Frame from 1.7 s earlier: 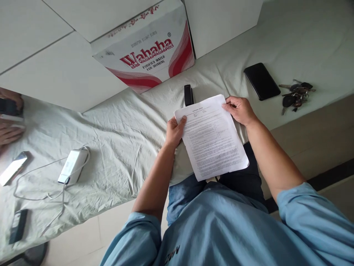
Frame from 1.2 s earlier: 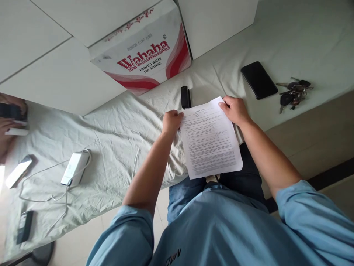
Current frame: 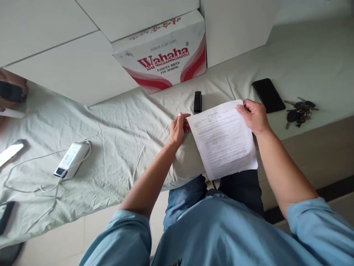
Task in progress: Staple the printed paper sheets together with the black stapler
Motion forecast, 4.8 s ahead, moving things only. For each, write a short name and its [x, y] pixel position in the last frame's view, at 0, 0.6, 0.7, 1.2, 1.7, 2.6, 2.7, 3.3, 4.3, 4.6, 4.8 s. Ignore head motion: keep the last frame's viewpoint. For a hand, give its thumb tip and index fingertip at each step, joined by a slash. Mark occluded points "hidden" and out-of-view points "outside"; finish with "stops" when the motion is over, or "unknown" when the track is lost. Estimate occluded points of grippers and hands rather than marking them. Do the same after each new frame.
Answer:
stack of printed paper sheets: [223, 140] [215, 138] [213, 136] [215, 135] [216, 136] [214, 136] [214, 138] [213, 140] [211, 137] [212, 136] [217, 143]
right hand: [235, 107]/[241, 114] [227, 110]/[232, 108] [227, 109]/[232, 110] [231, 106]/[235, 107] [232, 104]/[235, 106] [234, 103]/[240, 107] [232, 105]/[238, 108] [230, 105]/[235, 110] [229, 104]/[233, 97] [228, 106]/[233, 115] [225, 110]/[235, 118]

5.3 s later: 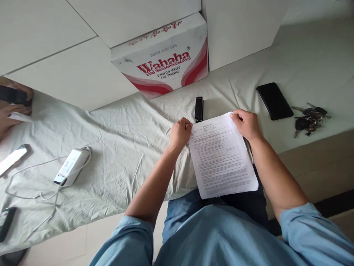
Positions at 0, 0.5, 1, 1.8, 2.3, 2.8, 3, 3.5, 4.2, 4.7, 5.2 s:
stack of printed paper sheets: [222, 156] [220, 152] [221, 152] [217, 146] [221, 144] [222, 145] [221, 145] [221, 143] [222, 146] [218, 142] [216, 129]
left hand: [190, 124]/[190, 127] [188, 118]/[191, 108] [190, 125]/[199, 113] [192, 119]/[184, 127] [190, 118]/[192, 125] [191, 119]/[191, 127] [193, 119]/[189, 129] [192, 117]/[188, 128] [194, 119]/[189, 129] [191, 116]/[186, 128] [183, 114]/[188, 117]
right hand: [230, 114]/[231, 120] [233, 113]/[232, 117] [233, 113]/[235, 119] [235, 113]/[240, 112] [242, 106]/[245, 108] [240, 106]/[243, 107] [240, 107]/[243, 108] [241, 105]/[246, 108] [239, 107]/[244, 109] [239, 107]/[244, 104] [233, 113]/[243, 122]

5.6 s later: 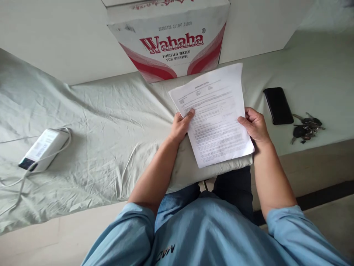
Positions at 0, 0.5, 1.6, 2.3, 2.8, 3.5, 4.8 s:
stack of printed paper sheets: [214, 117] [216, 120] [233, 148] [234, 148] [230, 145] [227, 143] [224, 144]
left hand: [194, 110]/[198, 110] [196, 110]/[201, 114] [195, 117]/[199, 107] [201, 117]/[209, 111] [193, 104]/[199, 118] [199, 112]/[193, 119] [199, 111]/[194, 119]
right hand: [236, 119]/[236, 116] [237, 115]/[234, 115] [240, 123]/[243, 127] [242, 122]/[243, 124] [250, 125]/[250, 122] [248, 120]/[250, 117] [251, 119]/[256, 119]

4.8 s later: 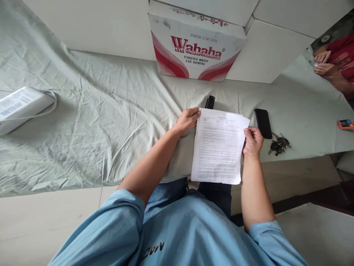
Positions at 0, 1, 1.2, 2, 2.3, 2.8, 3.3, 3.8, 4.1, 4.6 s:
right hand: [244, 129]/[247, 130] [244, 129]/[246, 130] [243, 129]/[246, 130] [243, 129]/[245, 130] [243, 129]/[245, 130] [242, 129]/[245, 130] [246, 129]/[248, 126] [242, 129]/[241, 134] [245, 128]/[244, 134] [245, 128]/[246, 137]

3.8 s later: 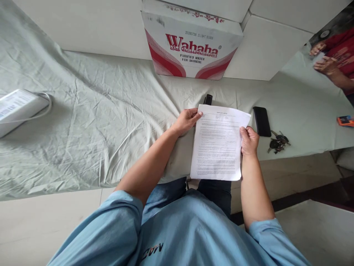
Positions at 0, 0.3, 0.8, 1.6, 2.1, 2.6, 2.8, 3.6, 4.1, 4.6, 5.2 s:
stack of printed paper sheets: [218, 142] [219, 140] [220, 146] [214, 150] [210, 151] [212, 154] [214, 152] [215, 149] [214, 150] [220, 149] [220, 147]
left hand: [206, 113]/[195, 120] [205, 116]/[193, 121] [202, 115]/[193, 120] [197, 116]/[198, 115] [194, 117]/[197, 110] [195, 116]/[198, 116] [194, 117]/[197, 118] [193, 116]/[199, 103] [197, 116]/[206, 109] [204, 113]/[198, 121] [201, 117]/[200, 117]

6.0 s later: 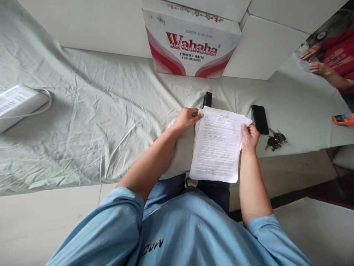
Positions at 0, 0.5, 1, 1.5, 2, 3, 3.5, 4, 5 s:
left hand: [204, 115]/[191, 118] [204, 116]/[197, 119] [204, 113]/[193, 118] [203, 112]/[194, 119] [203, 115]/[196, 120] [206, 115]/[199, 119] [205, 118]/[194, 122] [196, 117]/[198, 110] [196, 112]/[202, 106]
right hand: [243, 124]/[243, 127] [244, 123]/[246, 126] [244, 124]/[246, 125] [242, 124]/[244, 125] [242, 124]/[243, 125] [243, 124]/[243, 133] [246, 123]/[242, 130] [239, 124]/[241, 122] [240, 127]/[234, 123]

